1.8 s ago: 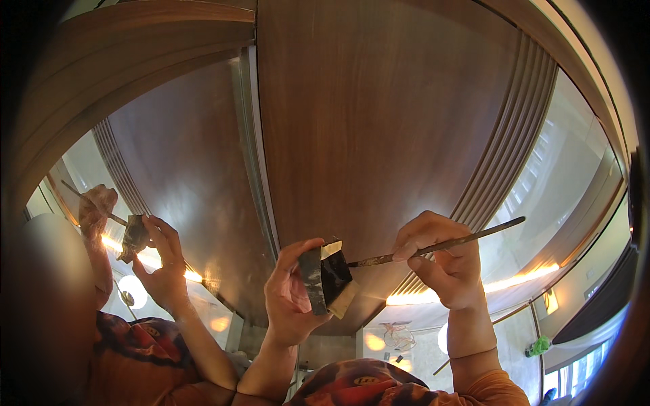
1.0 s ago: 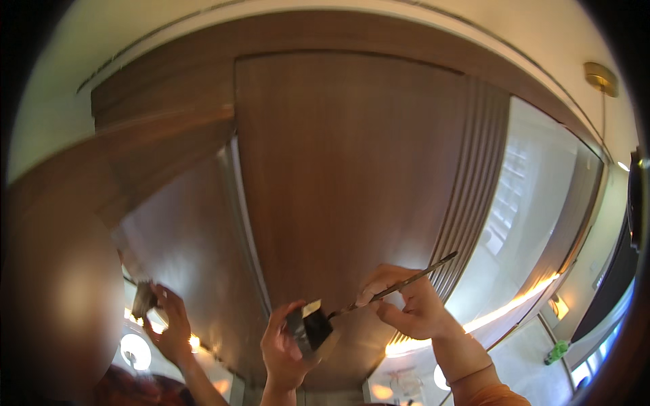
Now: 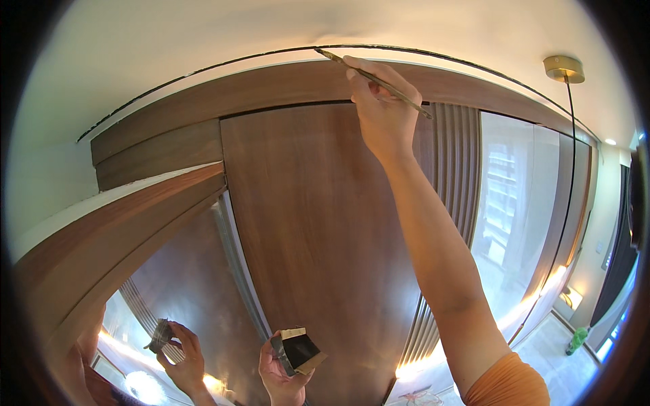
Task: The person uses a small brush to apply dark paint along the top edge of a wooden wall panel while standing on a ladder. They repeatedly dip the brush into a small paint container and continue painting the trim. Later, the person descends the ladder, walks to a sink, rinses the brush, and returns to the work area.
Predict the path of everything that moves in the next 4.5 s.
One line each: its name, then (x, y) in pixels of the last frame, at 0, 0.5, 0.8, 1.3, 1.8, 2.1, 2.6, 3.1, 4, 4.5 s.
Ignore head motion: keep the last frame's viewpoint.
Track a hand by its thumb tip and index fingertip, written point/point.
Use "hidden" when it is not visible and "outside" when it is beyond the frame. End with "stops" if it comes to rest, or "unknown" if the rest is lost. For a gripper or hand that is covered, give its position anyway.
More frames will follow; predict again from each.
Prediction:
small taped container of dark paint: (297, 351) (295, 350) (296, 350) (293, 350) (294, 350) (298, 351) (310, 347) (317, 351) (309, 354) (312, 356)
thin wooden paintbrush: (374, 79) (381, 79) (408, 94) (306, 98) (335, 90) (414, 94) (414, 313) (404, 341) (409, 345) (387, 354)
left hand: (314, 366)/(277, 335) (312, 360)/(282, 335) (307, 359)/(274, 333) (291, 361)/(253, 333) (214, 352)/(171, 319) (312, 381)/(288, 341) (319, 364)/(294, 343) (333, 364)/(306, 334) (316, 375)/(284, 338) (322, 373)/(302, 333)
right hand: (352, 74)/(349, 61) (363, 70)/(363, 59) (394, 80)/(392, 69) (295, 82)/(289, 70) (320, 78)/(314, 67) (403, 82)/(402, 71) (412, 313)/(405, 314) (386, 342)/(394, 335) (395, 348)/(393, 344) (358, 358)/(354, 352)

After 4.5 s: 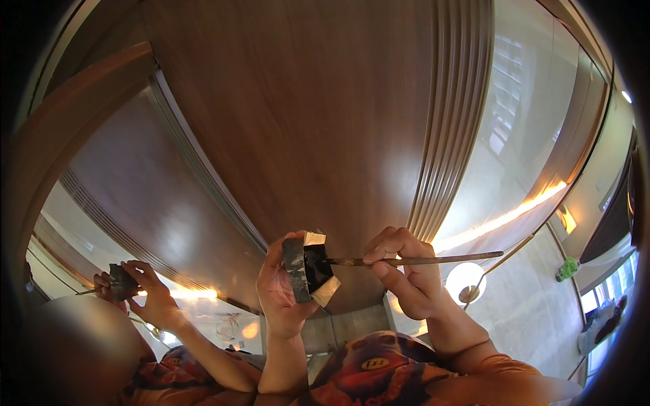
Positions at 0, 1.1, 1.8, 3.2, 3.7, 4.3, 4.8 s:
small taped container of dark paint: (309, 268) (306, 270) (305, 271) (277, 259) (275, 259) (273, 259) (266, 252)
thin wooden paintbrush: (414, 261) (410, 255) (407, 243) hidden hidden outside outside
left hand: (326, 293)/(291, 234) (323, 295)/(284, 234) (322, 295)/(285, 234) (296, 273)/(262, 244) (292, 275)/(260, 243) (290, 274)/(257, 241) (284, 273)/(248, 238)
right hand: (374, 269)/(368, 259) (368, 273)/(358, 269) (367, 252)/(355, 246) unknown

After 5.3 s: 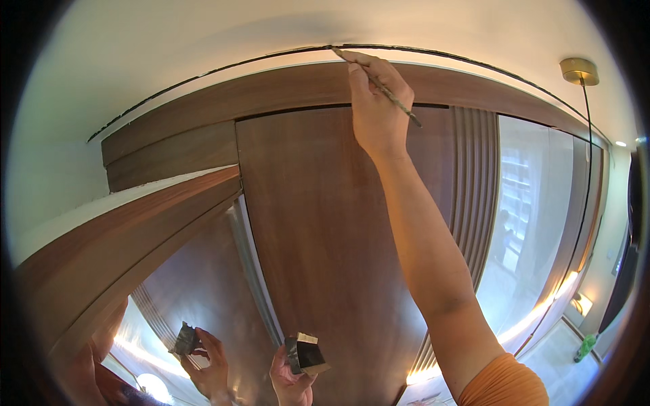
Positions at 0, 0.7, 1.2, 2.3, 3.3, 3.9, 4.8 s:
small taped container of dark paint: (306, 354) (303, 353) (299, 350) (307, 352) (266, 366) (254, 332) (303, 335)
thin wooden paintbrush: (378, 83) (464, 97) (340, 98) (388, 316) (375, 372) hidden hidden
left hand: (317, 372)/(291, 342) (310, 371)/(288, 343) (309, 368)/(287, 342) (303, 359)/(288, 343) (258, 379)/(259, 354) (260, 335)/(265, 332) (319, 332)/(325, 337)
right hand: (356, 66)/(352, 57) (455, 82)/(452, 69) (329, 79)/(328, 64) (389, 316)/(385, 313) (372, 375)/(371, 373) unknown

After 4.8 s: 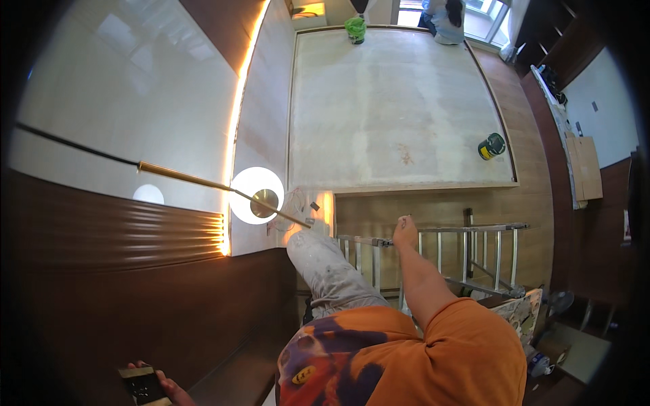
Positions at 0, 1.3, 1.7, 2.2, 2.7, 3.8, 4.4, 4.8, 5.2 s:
small taped container of dark paint: (144, 387) (268, 62) (290, 21) outside outside outside outside outside outside
thin wooden paintbrush: (405, 222) (426, 109) (423, 94) (413, 29) outside outside outside outside outside
left hand: (139, 369)/(142, 364) (265, 75)/(254, 75) (291, 31)/(283, 28) outside outside outside outside outside outside
right hand: (401, 218)/(402, 220) (421, 131)/(423, 132) (425, 111)/(422, 116) (416, 54)/(415, 53) outside outside outside outside outside

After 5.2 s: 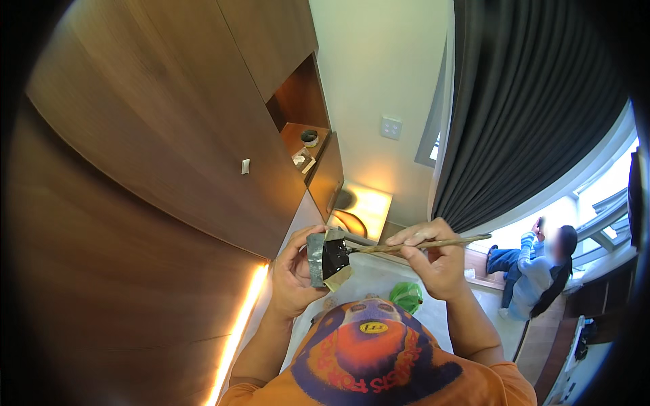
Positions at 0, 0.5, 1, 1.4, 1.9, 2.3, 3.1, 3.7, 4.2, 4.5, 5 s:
small taped container of dark paint: (329, 259) (346, 234) (293, 145) (281, 144) (285, 149) (290, 139) (290, 139) (290, 139) hidden hidden hidden
thin wooden paintbrush: (419, 245) (444, 196) (398, 136) (347, 127) (316, 130) (313, 130) (314, 132) (314, 132) hidden hidden hidden
metal putty scraper with pale grip: (303, 160) (303, 160) (303, 160) (303, 160) (302, 157) (301, 154) (315, 168) (404, 235) outside outside hidden
metal putty scraper with pale grip: hidden hidden hidden hidden hidden (301, 161) (316, 175) (399, 241) outside outside hidden
left hand: (340, 285)/(322, 228) (348, 256)/(338, 218) (289, 150)/(294, 149) (277, 148)/(281, 150) (277, 153)/(281, 154) (305, 164)/(304, 168) (319, 204)/(320, 206) (387, 251)/(391, 247) (447, 404)/(459, 398) outside unknown
right hand: (404, 249)/(410, 243) (426, 224)/(430, 215) (416, 164)/(412, 166) (357, 148)/(353, 148) (317, 146)/(317, 148) (331, 151)/(325, 154) (328, 178)/(330, 179) (409, 260)/(404, 254) outside outside unknown

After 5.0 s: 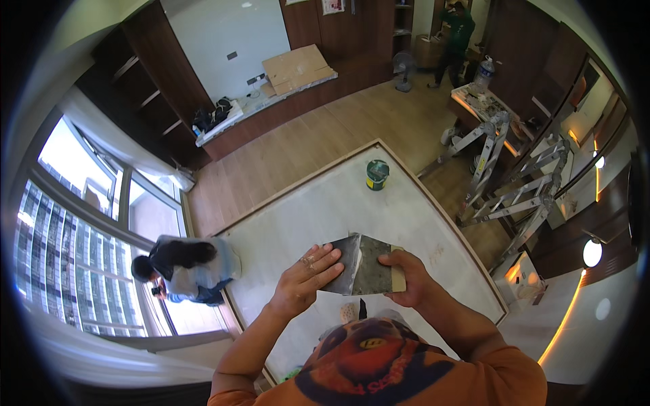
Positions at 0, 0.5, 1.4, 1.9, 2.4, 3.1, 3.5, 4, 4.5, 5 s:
metal putty scraper with pale grip: (339, 264) (310, 160) (313, 62) (340, 47) (363, 49) (338, 65) (341, 53) (368, 42) (390, 35) (426, 37)
metal putty scraper with pale grip: (378, 267) (375, 117) (325, 47) (349, 36) (371, 45) (351, 56) (365, 70) (383, 55) (414, 64) (444, 78)
left hand: (316, 271)/(340, 264) (309, 149)/(308, 142) (306, 43)/(312, 44) (335, 30)/(339, 32) (363, 34)/(367, 36) (336, 53)/(342, 55) (342, 44)/(347, 45) (368, 34)/(372, 34) (390, 27)/(392, 29) (425, 30)/(428, 31)
right hand: (383, 256)/(365, 252) (384, 115)/(374, 115) (332, 56)/(320, 44) (346, 39)/(350, 31) (369, 49)/(374, 42) (353, 53)/(350, 56) (365, 67)/(365, 70) (384, 53)/(385, 56) (414, 63)/(416, 65) (445, 77)/(446, 78)

